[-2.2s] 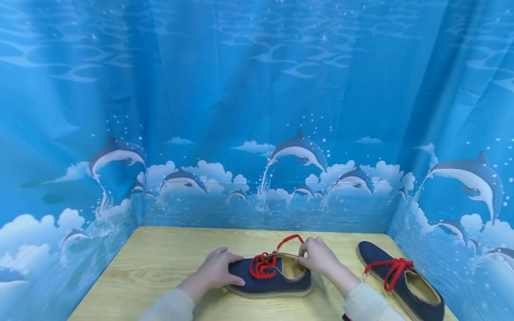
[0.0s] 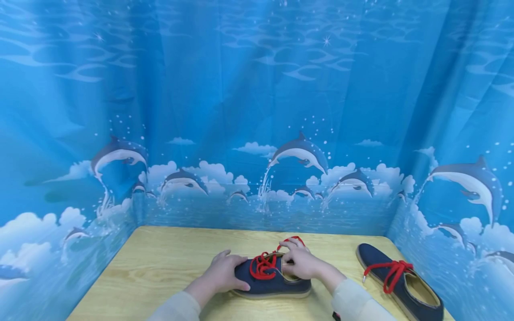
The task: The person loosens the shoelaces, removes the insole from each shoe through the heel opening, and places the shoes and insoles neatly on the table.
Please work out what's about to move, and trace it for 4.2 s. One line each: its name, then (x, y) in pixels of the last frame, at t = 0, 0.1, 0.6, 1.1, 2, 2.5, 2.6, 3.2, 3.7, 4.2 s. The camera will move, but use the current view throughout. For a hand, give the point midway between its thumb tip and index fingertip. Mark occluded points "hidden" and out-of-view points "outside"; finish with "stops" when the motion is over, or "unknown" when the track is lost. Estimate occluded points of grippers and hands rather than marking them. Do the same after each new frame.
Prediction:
tan insole: (288, 272) (288, 271) (288, 266) (289, 265) (289, 264) (291, 262) (292, 262) (305, 262) (315, 264) (326, 263)
right hand: (285, 271) (284, 270) (287, 257) (284, 257) (292, 252) (299, 249) (301, 249) (312, 253) (322, 257) (335, 255)

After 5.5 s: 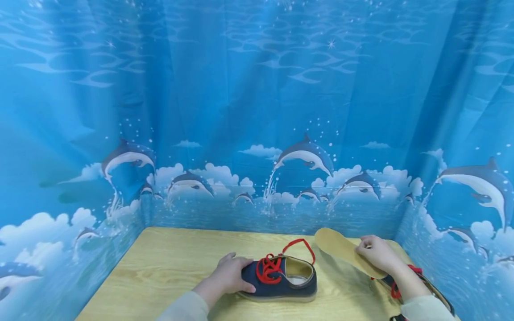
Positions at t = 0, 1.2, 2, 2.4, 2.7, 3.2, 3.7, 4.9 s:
tan insole: (350, 253) (334, 270) (333, 274) stops
right hand: (359, 253) (345, 274) (346, 283) (345, 277) (344, 269) (327, 263) (319, 264) (305, 272)

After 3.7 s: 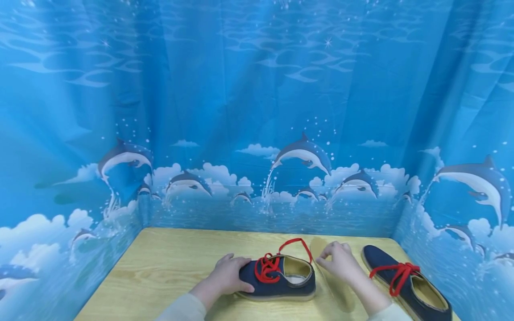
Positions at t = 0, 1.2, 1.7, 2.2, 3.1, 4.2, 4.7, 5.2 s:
navy shoe with red laces: (273, 279) (267, 278) (263, 278) (263, 278) (253, 278) (251, 277) (253, 276) (255, 275)
left hand: (252, 274) (243, 271) (237, 268) (233, 262) (228, 251) (230, 249) (236, 247) (243, 246)
right hand: (318, 263) (304, 271) (300, 273) (295, 271) (280, 280) (274, 285) (271, 292) (271, 296)

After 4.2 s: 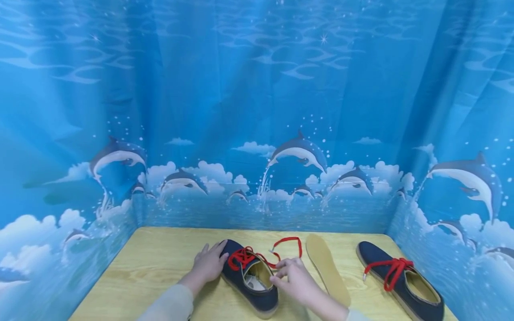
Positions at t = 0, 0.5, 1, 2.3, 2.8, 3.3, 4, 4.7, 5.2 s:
left hand: (226, 248) (233, 245) (239, 244) (240, 245) (240, 242) (248, 245) (267, 258) (271, 264) (258, 268)
right hand: (271, 283) (268, 290) (267, 294) (265, 289) (271, 282) (279, 273) (289, 267) (300, 258) (308, 249)

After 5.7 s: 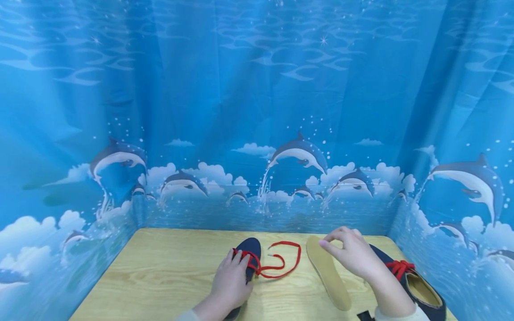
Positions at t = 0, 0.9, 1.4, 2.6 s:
navy shoe with red laces: (241, 276) (202, 274) (184, 274) (155, 274)
left hand: (251, 270) (210, 266) (193, 266) (164, 266)
right hand: (318, 244) (344, 234) (354, 231) (377, 232)

